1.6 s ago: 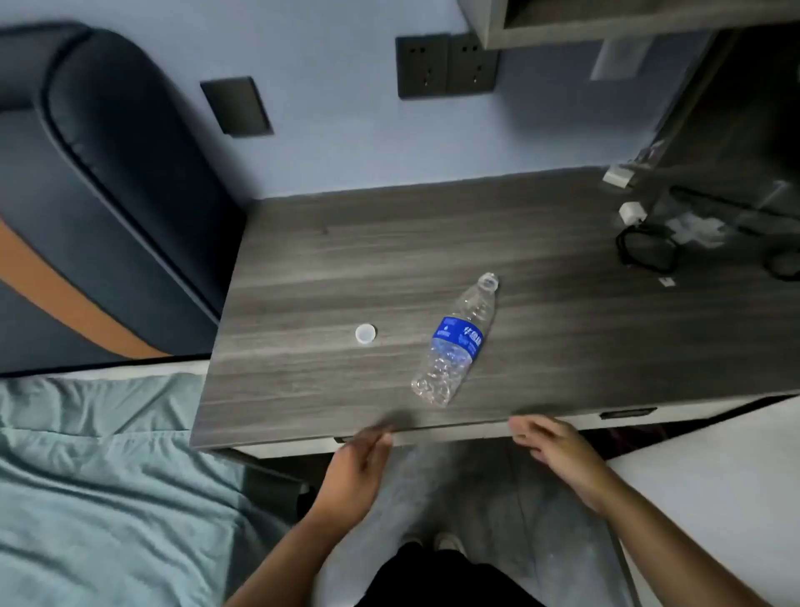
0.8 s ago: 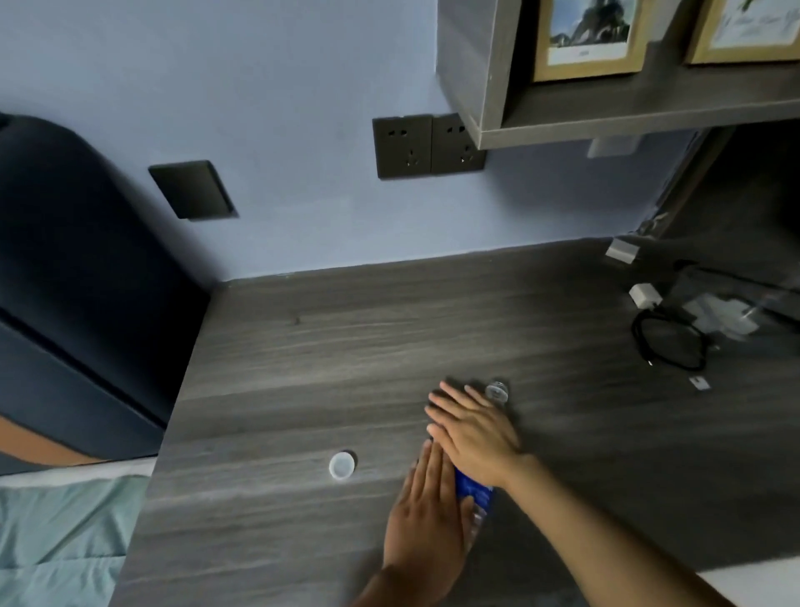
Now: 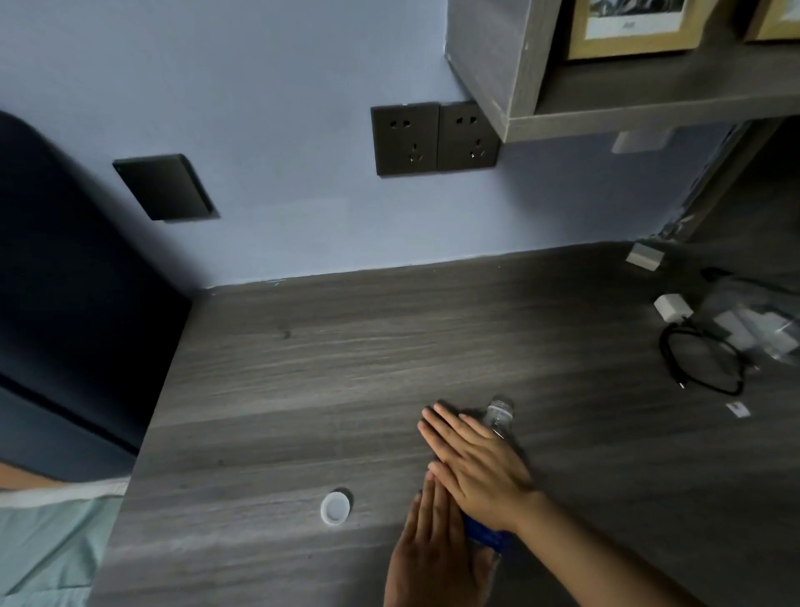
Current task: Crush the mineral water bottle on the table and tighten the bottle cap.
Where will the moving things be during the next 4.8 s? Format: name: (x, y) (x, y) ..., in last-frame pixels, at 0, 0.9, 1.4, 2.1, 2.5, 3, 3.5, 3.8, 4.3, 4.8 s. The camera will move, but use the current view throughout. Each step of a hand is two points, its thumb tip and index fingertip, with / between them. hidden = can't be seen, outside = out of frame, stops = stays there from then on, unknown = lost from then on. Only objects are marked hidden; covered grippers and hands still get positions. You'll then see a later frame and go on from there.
clear plastic water bottle with blue label: (482, 526) (482, 523) (482, 514) (477, 521) (482, 536) (496, 553) (497, 546) (496, 527) (496, 548) (497, 564)
small white bottle cap: (335, 508) (335, 508) (335, 508) (335, 508) (337, 504) (384, 474) (377, 513) (371, 515) (359, 501) (354, 521)
left hand: (485, 532)/(442, 458) (495, 553)/(464, 522) (486, 526)/(459, 509) (491, 540)/(444, 482) (348, 510)/(338, 471) (403, 492)/(394, 452) (388, 490)/(393, 499) (383, 489)/(387, 505) (372, 501)/(380, 497) (363, 541)/(380, 492)
right hand: (431, 451)/(428, 441) (447, 470)/(427, 436) (467, 441)/(486, 441) (457, 442)/(462, 438) (453, 460)/(457, 458) (429, 491)/(432, 495) (422, 504)/(422, 493) (417, 505)/(414, 490) (408, 499)/(405, 482) (408, 529)/(406, 515)

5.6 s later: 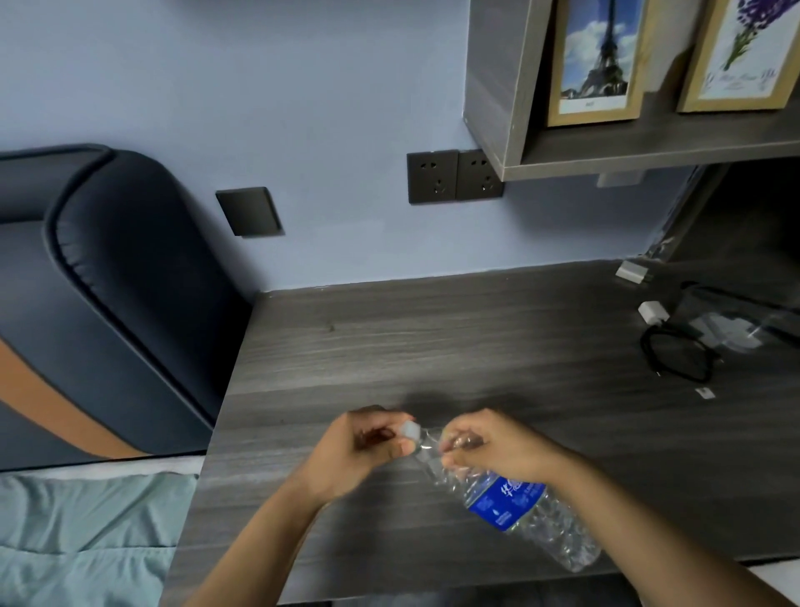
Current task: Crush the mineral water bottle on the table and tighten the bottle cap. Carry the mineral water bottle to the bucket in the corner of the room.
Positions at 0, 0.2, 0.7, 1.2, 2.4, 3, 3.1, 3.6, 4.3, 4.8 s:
clear plastic water bottle with blue label: (502, 498) (504, 503) (501, 500) (486, 478) outside outside outside outside outside outside
small white bottle cap: (410, 433) (407, 435) (401, 439) (383, 436) (421, 530) outside outside outside outside outside
left hand: (416, 441)/(421, 444) (407, 443)/(418, 429) (408, 440)/(414, 446) (387, 428)/(384, 444) (394, 536)/(401, 542) outside outside outside outside outside
right hand: (441, 463)/(437, 454) (441, 465)/(440, 460) (433, 464)/(432, 452) (464, 496)/(457, 459) outside outside outside outside outside outside

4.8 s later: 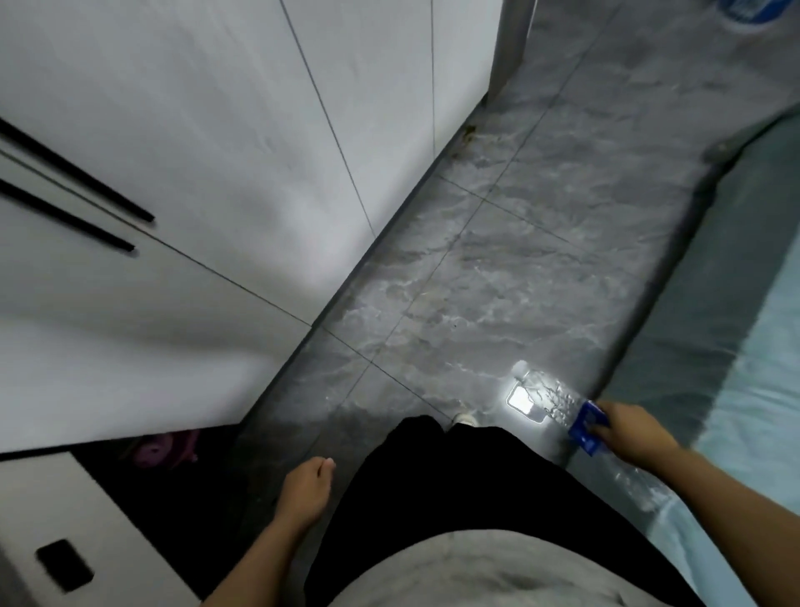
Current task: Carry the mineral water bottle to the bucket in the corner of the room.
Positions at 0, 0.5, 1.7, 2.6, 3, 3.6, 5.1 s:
clear plastic water bottle with blue label: (588, 428) (609, 453) (735, 268) outside outside outside outside
small white bottle cap: (521, 370) (571, 375) (727, 201) outside outside outside outside
left hand: (328, 462)/(334, 486) (346, 349)/(342, 364) (510, 143)/(510, 151) (609, 33)/(616, 41) outside outside outside
right hand: (592, 428)/(600, 428) (611, 461)/(615, 462) (727, 284)/(737, 279) outside outside outside outside

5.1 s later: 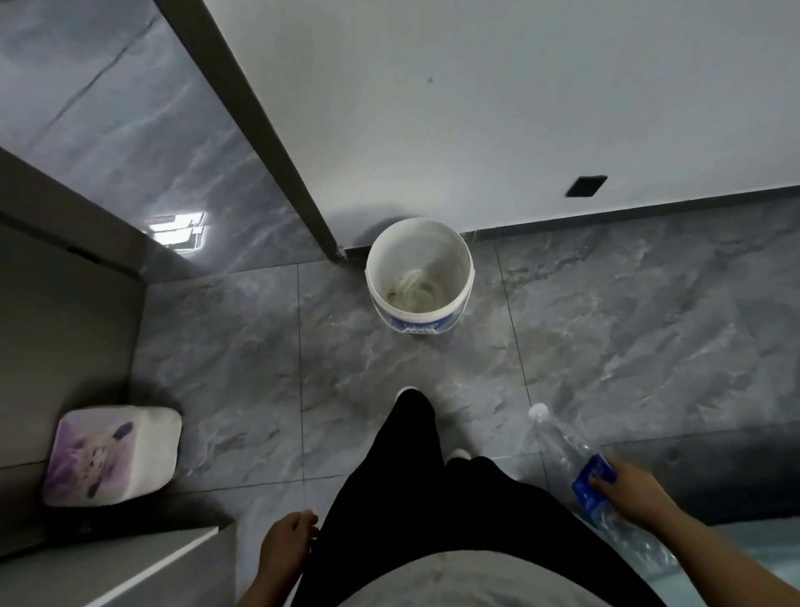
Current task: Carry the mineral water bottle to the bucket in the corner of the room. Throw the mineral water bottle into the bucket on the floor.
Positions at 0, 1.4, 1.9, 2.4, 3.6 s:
clear plastic water bottle with blue label: (594, 483) (427, 278) (422, 294) (418, 305) (415, 251)
small white bottle cap: (539, 413) (407, 244) (406, 267) (402, 277) (402, 227)
left hand: (306, 513)/(322, 527) (372, 260)/(366, 260) (371, 264)/(369, 258) (372, 263)/(370, 256) (377, 248)/(385, 258)
right hand: (594, 484)/(597, 492) (429, 271)/(428, 274) (425, 290)/(426, 290) (420, 302)/(424, 301) (442, 259)/(436, 262)

